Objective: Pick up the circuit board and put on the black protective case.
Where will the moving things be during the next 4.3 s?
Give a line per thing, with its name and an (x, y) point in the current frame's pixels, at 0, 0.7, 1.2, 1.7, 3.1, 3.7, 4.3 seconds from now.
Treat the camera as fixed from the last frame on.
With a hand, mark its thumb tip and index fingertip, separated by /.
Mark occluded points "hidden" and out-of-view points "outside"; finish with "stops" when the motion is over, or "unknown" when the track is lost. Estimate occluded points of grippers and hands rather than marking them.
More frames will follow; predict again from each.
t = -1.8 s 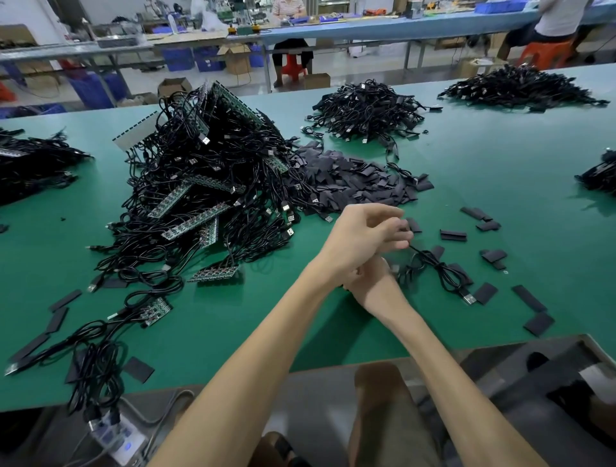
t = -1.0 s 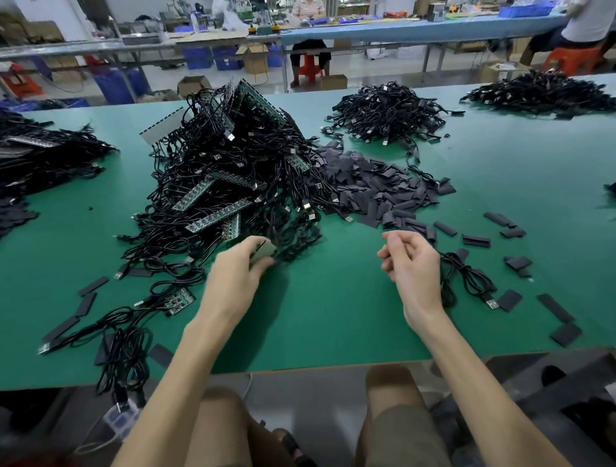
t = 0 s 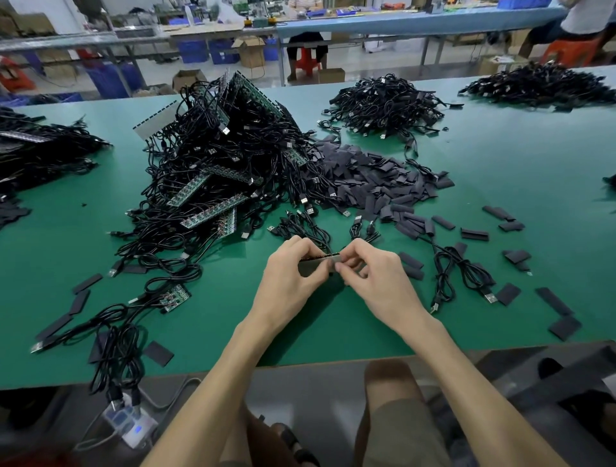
circuit board panel with black cables: (318, 264) (296, 252) (292, 250) (295, 246) (234, 231) stops
small circuit board with USB cable: hidden (363, 236) (414, 227) (404, 228) (428, 226) (415, 223) (361, 224)
left hand: (327, 262)/(319, 265) (320, 250)/(311, 256) (284, 253)/(294, 247) (312, 246)/(304, 246) (275, 273)/(293, 235) (285, 283)/(306, 251) (333, 259)/(339, 254)
right hand: (337, 265)/(341, 265) (357, 242)/(361, 243) (412, 227)/(410, 230) (399, 228)/(401, 232) (422, 224)/(423, 228) (414, 220)/(410, 226) (391, 231)/(387, 224)

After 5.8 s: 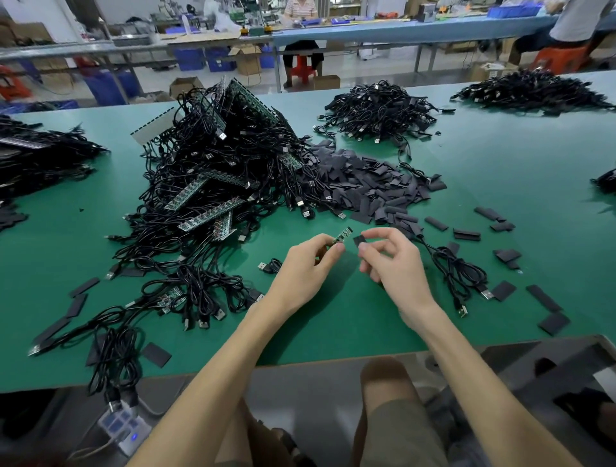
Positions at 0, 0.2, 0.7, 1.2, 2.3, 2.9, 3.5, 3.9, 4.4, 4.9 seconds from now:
small circuit board with USB cable: (344, 235) (345, 236) (345, 242) (342, 244) (342, 254) (337, 257) stops
black protective sleeve: (360, 241) (356, 249) (362, 245) (362, 245) (356, 256) (353, 257) (351, 259) (351, 261) (347, 262) (345, 265)
left hand: (342, 245)/(339, 253) (342, 244)/(344, 248) (335, 241)/(336, 268) (329, 242)/(315, 267) (336, 244)/(321, 270) (328, 248)/(327, 267) (329, 249)/(324, 264) stops
right hand: (363, 248)/(365, 240) (362, 250)/(355, 241) (356, 249)/(356, 237) (357, 249)/(355, 239) (347, 261)/(343, 253) (343, 257)/(342, 252) (342, 261)/(340, 254) (342, 262)/(340, 256) (340, 264)/(340, 258) (336, 265)/(336, 260)

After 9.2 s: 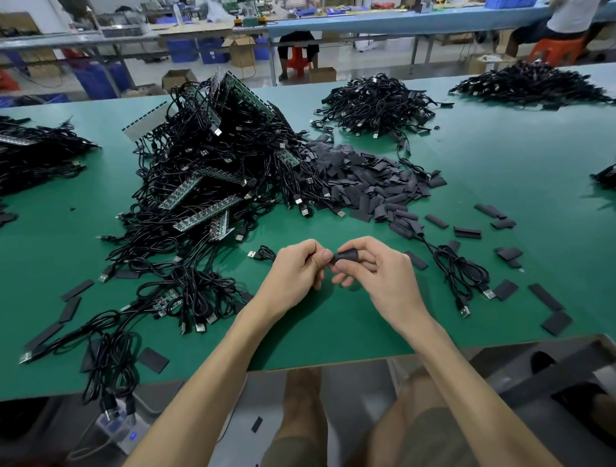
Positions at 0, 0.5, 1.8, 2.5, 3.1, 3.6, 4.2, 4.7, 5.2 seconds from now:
circuit board panel with black cables: (225, 233) (225, 233) (225, 233) (219, 233) (359, 245) (330, 228) (323, 232) (327, 244) (326, 237)
small circuit board with USB cable: (341, 256) (350, 246) (441, 240) (434, 259) stops
black protective sleeve: (346, 255) (356, 245) (413, 259) stops
left hand: (328, 249)/(325, 268) (338, 252)/(334, 261) (440, 213)/(431, 227) (245, 247)/(236, 239) (299, 257)/(314, 244) (313, 259)/(301, 250) (295, 242)/(285, 239) (329, 241)/(307, 253) (318, 241)/(317, 236)
right hand: (338, 266)/(341, 256) (369, 239)/(363, 247) (361, 278)/(360, 269) (342, 264)/(339, 258) (331, 274)/(330, 258) (325, 275)/(326, 253) (331, 291)/(321, 277) (347, 284)/(326, 279) (343, 253)/(343, 247)

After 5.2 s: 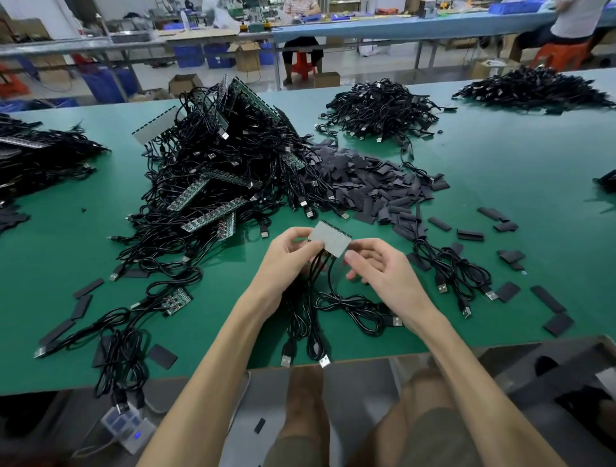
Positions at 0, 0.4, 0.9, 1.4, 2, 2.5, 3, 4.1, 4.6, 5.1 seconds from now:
circuit board panel with black cables: (330, 239) (338, 248) (338, 250) (335, 252) (275, 233) (247, 247) stops
small circuit board with USB cable: hidden hidden hidden (356, 256) (425, 232) (446, 233) (409, 229) (346, 234) stops
left hand: (322, 242)/(321, 238) (335, 256)/(333, 250) (345, 258)/(332, 252) (340, 257)/(326, 259) (281, 249)/(279, 221) (353, 260)/(347, 245) (320, 250)/(335, 243) (341, 241)/(347, 256) stops
right hand: (347, 254)/(347, 248) (351, 259)/(350, 263) (351, 261)/(360, 270) (351, 260)/(357, 270) (423, 231)/(413, 234) (444, 232)/(440, 236) (410, 226)/(399, 234) (360, 231)/(378, 216) (377, 240)/(376, 234) (384, 241)/(382, 237)

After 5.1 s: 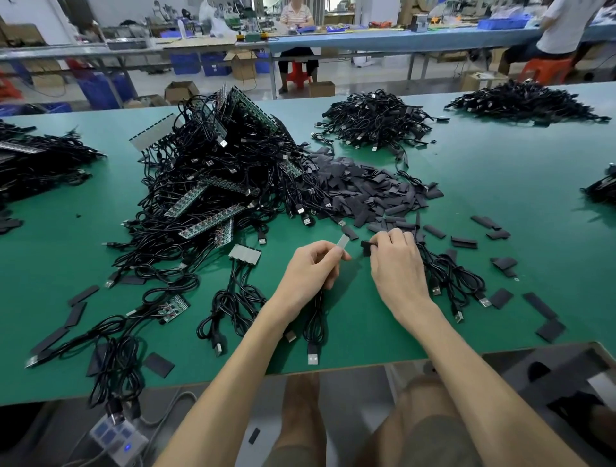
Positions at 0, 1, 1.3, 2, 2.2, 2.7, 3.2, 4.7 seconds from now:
black protective sleeve: (367, 246) (348, 248) (353, 248) (371, 242) (372, 241) (365, 245) stops
left hand: (338, 248)/(347, 261) (333, 243)/(342, 254) (338, 246)/(342, 264) (334, 247)/(335, 262) (332, 247)/(338, 260) (334, 247)/(340, 264) (335, 248)/(343, 265) (334, 251)/(329, 269)
right hand: (381, 248)/(379, 244) (358, 250)/(356, 246) (348, 255)/(348, 244) (369, 244)/(366, 241) (370, 242)/(367, 239) (357, 247)/(356, 245) stops

